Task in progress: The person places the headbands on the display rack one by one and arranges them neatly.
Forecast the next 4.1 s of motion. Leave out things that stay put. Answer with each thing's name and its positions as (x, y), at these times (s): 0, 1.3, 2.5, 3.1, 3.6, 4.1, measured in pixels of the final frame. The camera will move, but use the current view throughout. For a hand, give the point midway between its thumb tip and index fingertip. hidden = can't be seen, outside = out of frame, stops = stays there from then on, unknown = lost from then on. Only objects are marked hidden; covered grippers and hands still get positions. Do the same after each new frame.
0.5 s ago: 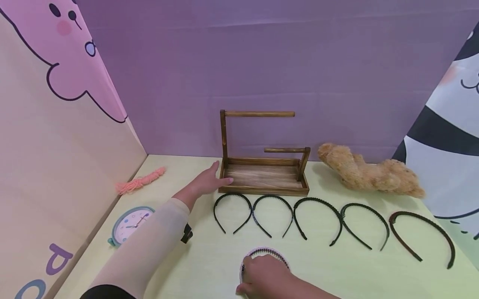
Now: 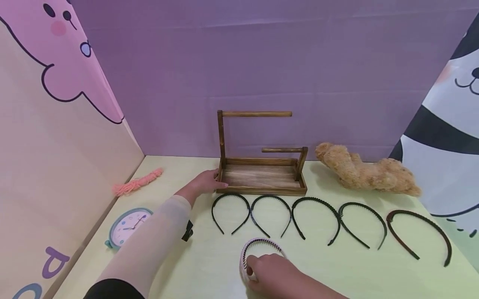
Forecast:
pale pink headband: (261, 239) (252, 146) (289, 145) (296, 147) (297, 149) (296, 153)
right hand: (260, 273) (275, 180) (297, 172) (305, 174) (306, 175) (322, 177)

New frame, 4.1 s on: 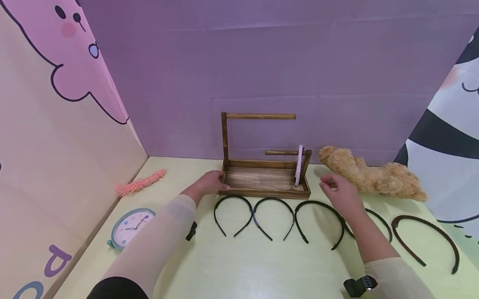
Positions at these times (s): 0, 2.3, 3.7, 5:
dark red headband: (421, 220) hidden (303, 153) (273, 148)

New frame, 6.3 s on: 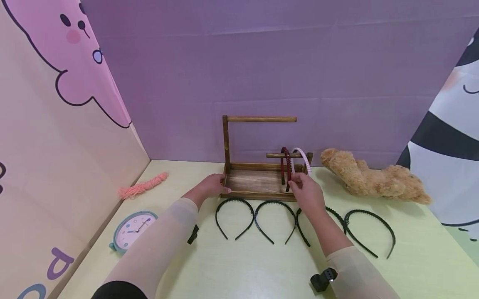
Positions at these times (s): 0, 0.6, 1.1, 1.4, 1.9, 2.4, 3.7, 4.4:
dark toothed headband: (367, 212) (367, 212) (367, 212) (367, 212) (361, 214) (362, 215) (356, 179) (342, 149)
right hand: (297, 179) (313, 180) (341, 189) (350, 205) (357, 230) (359, 232) (354, 196) (345, 172)

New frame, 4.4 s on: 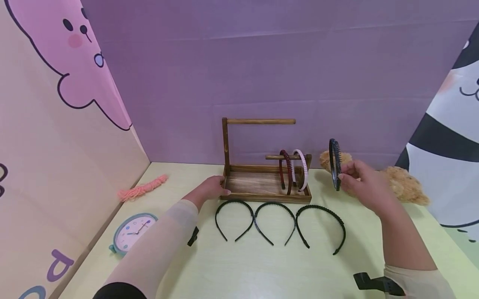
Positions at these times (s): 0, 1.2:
dark toothed headband: (335, 149) (312, 111)
right hand: (343, 173) (322, 137)

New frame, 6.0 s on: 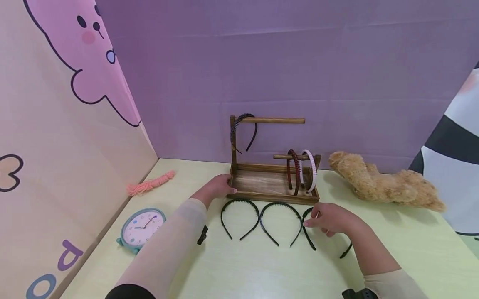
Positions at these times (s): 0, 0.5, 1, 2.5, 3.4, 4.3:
black ridged headband: (309, 210) (306, 213) (333, 208) (327, 159) (320, 114) (304, 102)
right hand: (314, 219) (313, 227) (320, 226) (345, 186) (338, 152) (320, 134)

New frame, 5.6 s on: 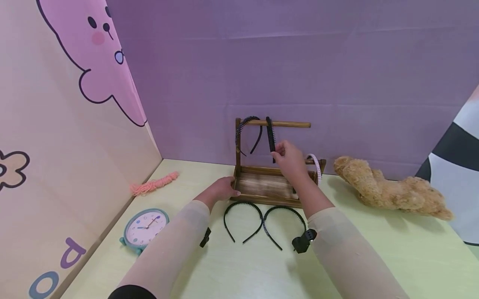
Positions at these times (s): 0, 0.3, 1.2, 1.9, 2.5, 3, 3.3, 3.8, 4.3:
blue sparkly headband: (284, 207) (284, 207) (284, 207) (289, 209) (280, 205) (277, 200) (281, 184) (306, 118) (331, 89)

